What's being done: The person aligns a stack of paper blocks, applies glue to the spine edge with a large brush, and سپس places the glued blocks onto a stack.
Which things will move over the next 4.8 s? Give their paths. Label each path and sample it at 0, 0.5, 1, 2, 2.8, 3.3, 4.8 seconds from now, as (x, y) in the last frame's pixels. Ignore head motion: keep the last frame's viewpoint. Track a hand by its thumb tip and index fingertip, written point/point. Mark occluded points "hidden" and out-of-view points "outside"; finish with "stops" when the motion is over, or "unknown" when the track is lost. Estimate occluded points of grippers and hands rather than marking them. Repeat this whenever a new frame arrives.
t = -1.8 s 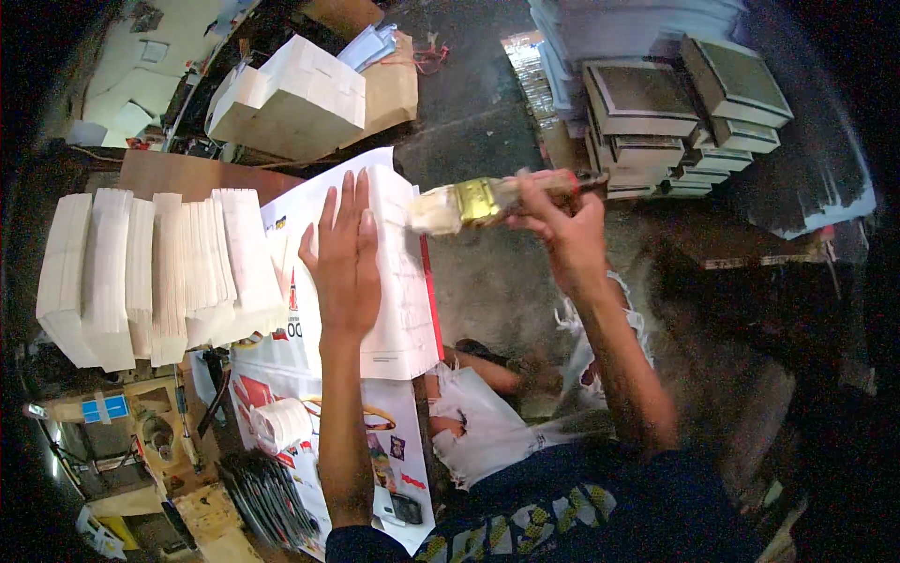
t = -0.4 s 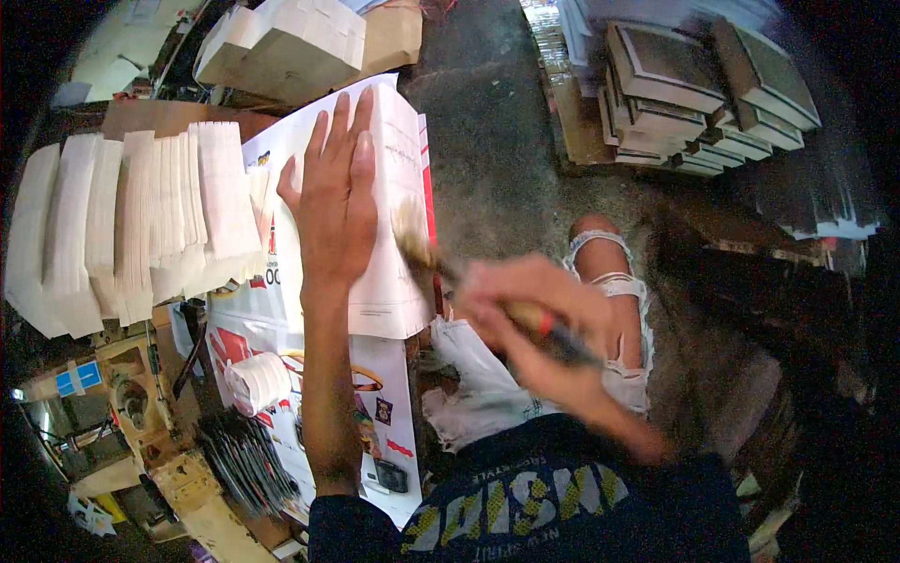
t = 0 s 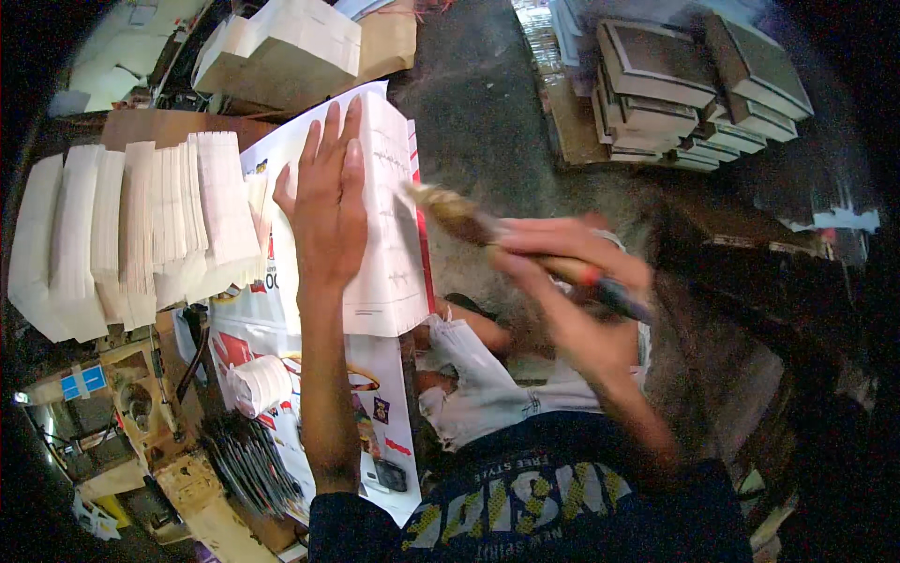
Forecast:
large glue brush: (513, 243) (485, 201) (481, 207) (464, 346) (469, 204) (483, 275) (441, 72)
right hand: (512, 265)/(507, 246) (485, 189)/(482, 194) (479, 210)/(483, 192) (496, 384)/(469, 363) (476, 217)/(464, 212) (499, 294)/(478, 267) (443, 50)/(449, 35)

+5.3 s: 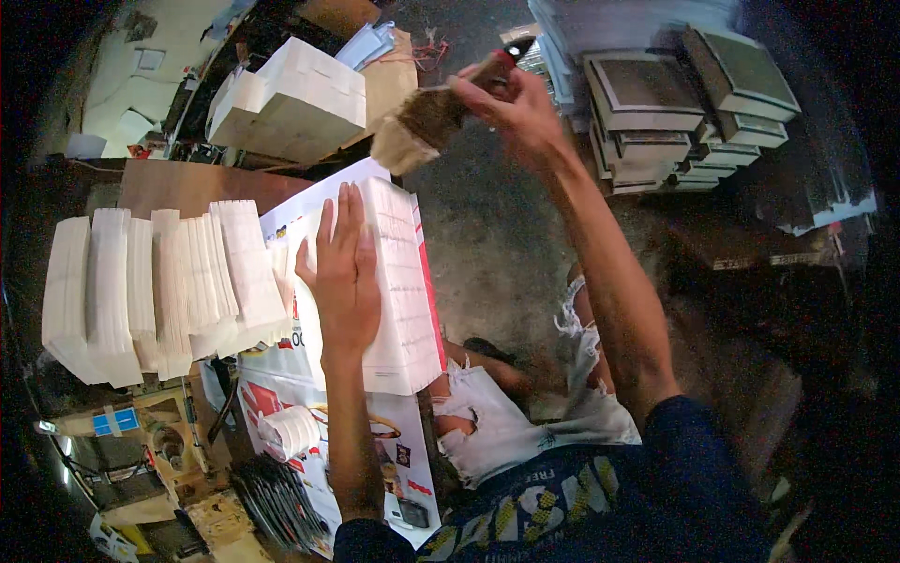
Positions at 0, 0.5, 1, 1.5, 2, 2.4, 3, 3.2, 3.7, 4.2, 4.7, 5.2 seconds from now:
large glue brush: (447, 106) (443, 149) (453, 175) (442, 155) (378, 132) (394, 158) (484, 429) (528, 235) (484, 404) (484, 435) (297, 520) (241, 455)
thick white paper block with red backing: (388, 289) (387, 289) (387, 290) (389, 290) (384, 293) (381, 297) (381, 302) (373, 304) (355, 312) (364, 296) (326, 329) (326, 329)
left hand: (366, 234)/(354, 190) (371, 233)/(359, 189) (368, 232)/(357, 187) (369, 229)/(359, 184) (367, 233)/(360, 186) (369, 231)/(362, 182) (367, 225)/(355, 183) (366, 231)/(354, 188) (375, 222)/(362, 179) (391, 201)/(364, 166) (273, 281)/(295, 246) (332, 300)/(329, 277)
right hand: (445, 95)/(446, 84) (440, 143)/(447, 129) (440, 161)/(472, 154) (438, 122)/(463, 121) (353, 100)/(384, 66) (384, 169)/(402, 122) (473, 429)/(471, 414) (518, 212)/(531, 209) (489, 381)/(497, 373) (500, 396)/(508, 380) (278, 512)/(257, 462) (244, 438)/(237, 428)

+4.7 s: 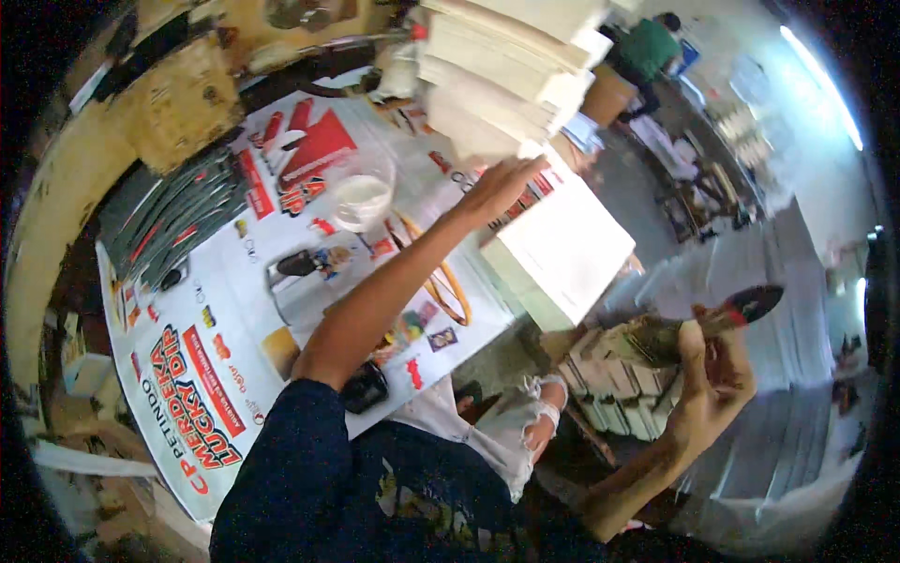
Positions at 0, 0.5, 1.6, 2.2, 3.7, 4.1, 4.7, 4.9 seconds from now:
large glue brush: (682, 334) (356, 141) (328, 164) hidden (339, 150) stops
thick white paper block with red backing: (560, 253) (560, 253) (560, 253) (560, 253) (552, 239) (552, 249) (549, 264) (556, 287)
left hand: (545, 166)/(548, 171) (482, 200)/(494, 191) (507, 195)/(513, 231) (509, 215)/(512, 218) (497, 189)/(480, 211) (503, 203)/(491, 218) (541, 185)/(534, 194) (542, 215)/(525, 213)
right hand: (694, 325)/(701, 306) (339, 130)/(352, 119) (343, 215)/(349, 133) (306, 205)/(326, 125) (508, 337)/(532, 325) (497, 322)/(508, 315) (557, 318)/(545, 317) (577, 343)/(563, 337)

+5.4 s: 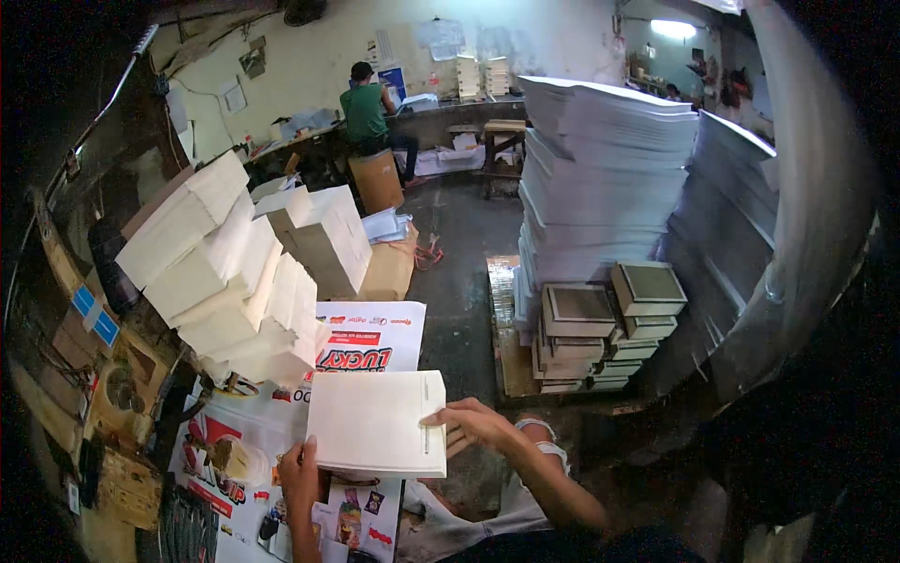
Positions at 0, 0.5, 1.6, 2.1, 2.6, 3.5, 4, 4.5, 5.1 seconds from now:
thick white paper block with red backing: (377, 422) (394, 412) (394, 412) (394, 412) (394, 412) (366, 433) (395, 463) (356, 506) (366, 532)
grey cover board with white and black border: hidden hidden (206, 514) (370, 455) (371, 421) (365, 420) (399, 448) (377, 542) outside
left hand: (307, 438)/(305, 453) (227, 503)/(214, 500) (149, 548)/(142, 543) (271, 424)/(265, 409) (330, 430)/(312, 411) (322, 435)/(317, 430) (359, 463)/(334, 451) (323, 561)/(296, 537) outside/(292, 562)
right hand: (432, 419)/(425, 423) (477, 452)/(482, 449) (501, 409)/(505, 393) (444, 459)/(450, 459) (423, 432)/(434, 426) (402, 465)/(426, 441) (454, 487)/(457, 460) (410, 530)/(383, 463) (385, 514)/(362, 460)

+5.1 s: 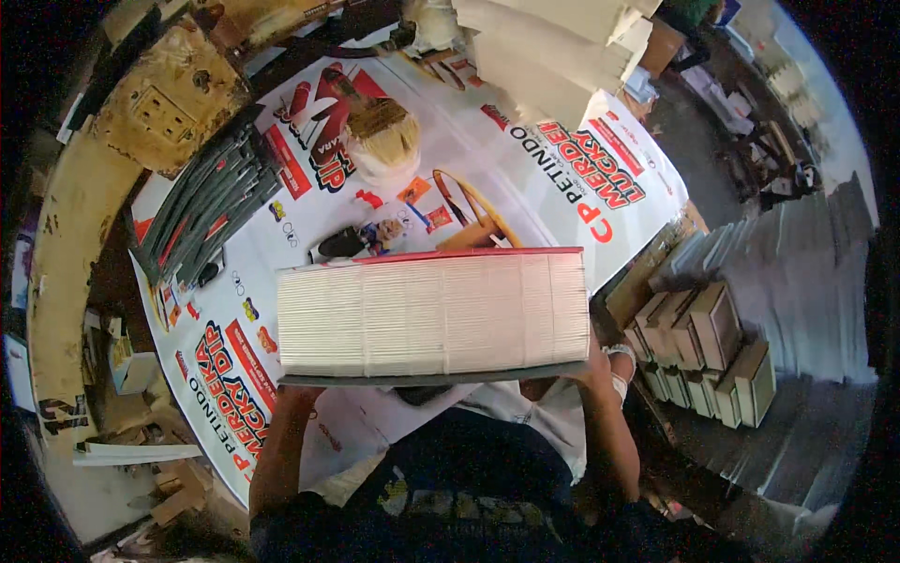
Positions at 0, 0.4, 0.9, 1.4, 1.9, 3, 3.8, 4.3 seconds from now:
thick white paper block with red backing: (432, 314) (442, 322) (472, 357) (566, 379) (578, 392) (486, 316) (554, 389) (651, 362)
grey cover board with white and black border: (432, 377) (443, 384) (465, 434) (646, 442) (663, 431) (471, 331) (585, 394) (675, 366)
left hand: (326, 314)/(324, 289) (326, 317)/(327, 292) (341, 320)/(350, 294) (521, 445)/(521, 346) (593, 463)/(592, 397) (361, 293)/(362, 274) (458, 351)/(454, 316) (615, 352)/(605, 330)
right hand: (518, 345)/(538, 261) (553, 336)/(578, 290) (572, 353)/(591, 315) (573, 373)/(586, 338) (567, 400)/(576, 365) (547, 448)/(608, 379) (615, 450)/(612, 422) (663, 410)/(645, 388)

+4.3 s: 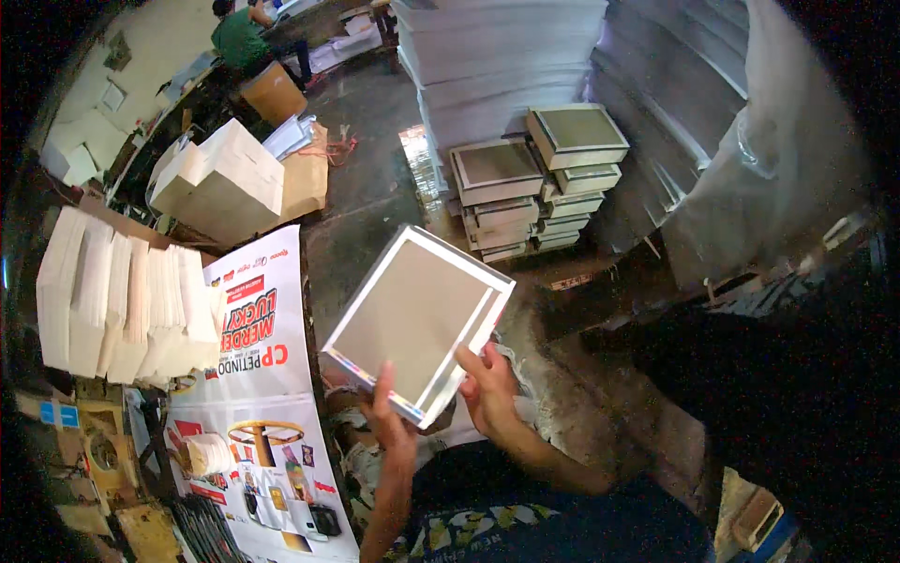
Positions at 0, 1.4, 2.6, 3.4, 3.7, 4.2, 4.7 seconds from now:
thick white paper block with red backing: (422, 332) (488, 161) (489, 170) stops
grey cover board with white and black border: (418, 322) (483, 144) (480, 151) (490, 152) stops
left hand: (387, 374)/(381, 363) (517, 183)/(504, 189) (503, 235)/(495, 240) (372, 425)/(379, 442) (319, 460)/(329, 469) (308, 435)/(309, 446) (341, 414)/(345, 414)
right hand: (457, 353)/(460, 336) (531, 150)/(535, 146) (491, 168)/(496, 152) (512, 187)/(522, 188) (474, 294)/(480, 297) (459, 401)/(456, 394) (257, 555)/(236, 553)

